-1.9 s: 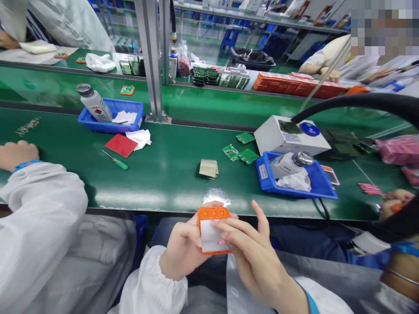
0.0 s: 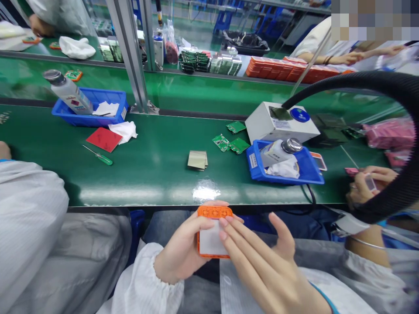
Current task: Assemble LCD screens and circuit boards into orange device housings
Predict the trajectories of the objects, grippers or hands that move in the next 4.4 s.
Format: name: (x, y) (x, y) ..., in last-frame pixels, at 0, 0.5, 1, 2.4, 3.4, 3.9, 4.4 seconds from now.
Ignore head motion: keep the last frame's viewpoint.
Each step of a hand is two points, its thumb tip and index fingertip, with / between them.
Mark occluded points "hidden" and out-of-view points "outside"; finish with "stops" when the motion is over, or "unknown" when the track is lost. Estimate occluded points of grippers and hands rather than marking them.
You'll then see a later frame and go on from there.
orange device housing: (215, 231) (203, 210) (179, 199) (202, 205) (204, 219) (207, 212) (211, 205)
green circuit board: (221, 142) (221, 142) (218, 137) (211, 192) (222, 218) hidden hidden
left hand: (216, 223)/(224, 205) (201, 199)/(206, 191) (175, 188)/(184, 180) (204, 202)/(212, 191) (213, 211)/(227, 202) unknown
right hand: (243, 257)/(223, 240) (225, 214)/(213, 207) (213, 139)/(218, 127) (217, 213)/(233, 172) (231, 225)/(221, 203) unknown

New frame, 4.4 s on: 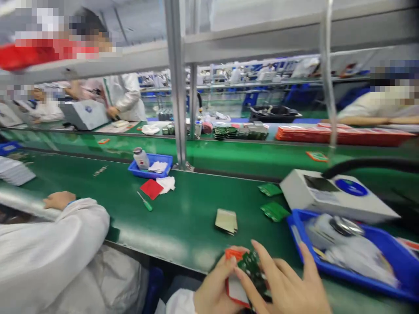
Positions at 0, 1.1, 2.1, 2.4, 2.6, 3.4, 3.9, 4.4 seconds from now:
orange device housing: (240, 277) (246, 281) (248, 279) (246, 278) (248, 280) (244, 281) (242, 287) (244, 291)
green circuit board: hidden (256, 271) (245, 272) (246, 272) (247, 275) (242, 274) (240, 282) (242, 283)
left hand: (233, 258)/(242, 252) (244, 252)/(268, 263) (240, 256)/(252, 260) (242, 258)/(250, 257) (245, 261)/(251, 257) (242, 268)/(248, 256) (238, 281)/(247, 254) (242, 293)/(249, 264)

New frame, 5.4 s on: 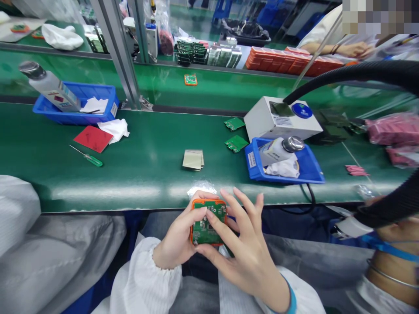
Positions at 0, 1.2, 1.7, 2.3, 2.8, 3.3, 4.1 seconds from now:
orange device housing: (208, 222) (215, 216) (257, 198) (229, 209) (231, 211) (242, 221) (224, 149)
green circuit board: (209, 223) (216, 216) hidden hidden hidden hidden (225, 149)
left hand: (208, 207)/(215, 202) (210, 210)/(215, 197) (194, 197)/(192, 181) (223, 234)/(220, 190) (229, 238)/(224, 196) (230, 245)/(217, 189) (208, 169)/(202, 165)
right hand: (202, 239)/(205, 214) (214, 232)/(211, 210) (268, 214)/(242, 189) (256, 211)/(192, 208) (254, 223)/(198, 209) (230, 249)/(219, 199) (212, 194)/(210, 172)

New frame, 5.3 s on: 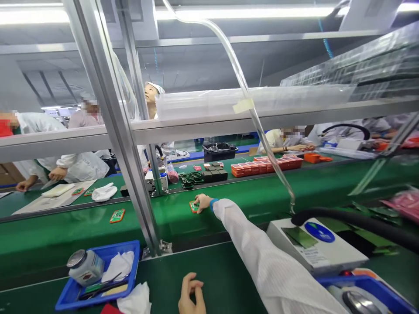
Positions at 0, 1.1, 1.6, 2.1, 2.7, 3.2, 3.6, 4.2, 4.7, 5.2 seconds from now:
orange device housing: (196, 206) (115, 311) stops
green circuit board: (195, 206) (115, 310) stops
left hand: (194, 280)/(194, 275) (215, 288)/(213, 284) (226, 310)/(215, 288) outside/(215, 292) (211, 293)/(213, 292) outside outside outside outside outside
right hand: (195, 207)/(194, 203) outside outside outside outside outside outside outside outside outside

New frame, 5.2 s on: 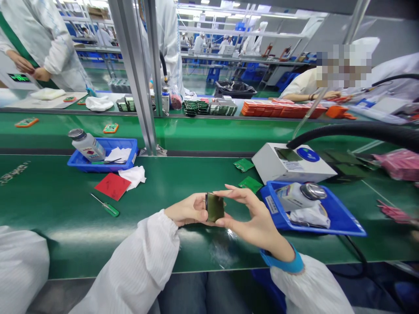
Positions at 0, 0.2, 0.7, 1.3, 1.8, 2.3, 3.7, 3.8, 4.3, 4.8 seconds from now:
square LCD screen: (215, 208) (215, 208) (215, 206) (261, 199) (268, 217) (267, 220) (229, 239) (227, 239) (230, 238) (229, 243)
square LCD screen: (207, 203) (207, 203) (207, 205) (205, 192) (207, 191) (213, 202) stops
left hand: (207, 217)/(228, 202) (207, 217)/(227, 204) (206, 216)/(226, 205) (208, 199)/(209, 180) (219, 205)/(207, 183) (216, 218)/(215, 196) (210, 243)/(246, 236) (211, 246)/(248, 239) (218, 254)/(238, 227) (216, 263)/(236, 229)
right hand: (216, 219)/(225, 198) (217, 218)/(226, 198) (217, 214)/(227, 197) (267, 201)/(274, 195) (275, 220)/(278, 209) (277, 220)/(276, 211) (237, 251)/(242, 225) (232, 253)/(240, 225) (255, 225)/(249, 236) (241, 225)/(233, 235)

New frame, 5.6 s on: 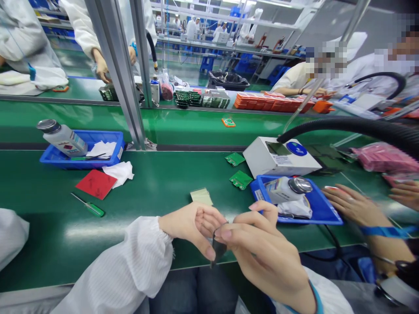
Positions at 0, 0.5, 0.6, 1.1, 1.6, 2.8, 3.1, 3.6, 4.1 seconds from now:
square LCD screen: (219, 245) (219, 249) (219, 248) (212, 244) (205, 245) (202, 241) (201, 240) (203, 202) (202, 199)
clear protective film: hidden hidden hidden (219, 245) (225, 263) (244, 253) (246, 252) (248, 254) (216, 237)
left hand: (207, 270)/(226, 229) (210, 276)/(230, 234) (211, 267)/(231, 235) (193, 253)/(227, 228) (183, 248)/(228, 231) (181, 241)/(226, 230) (180, 238)/(224, 226) (193, 204)/(215, 191) (191, 198)/(213, 187)
right hand: (236, 227)/(223, 240) (231, 231)/(219, 242) (234, 234)/(221, 245) (242, 238)/(252, 265) (265, 253)/(285, 282) (257, 231)/(281, 225) (263, 229)/(286, 223) (249, 230)/(263, 229) (225, 227)/(230, 227)

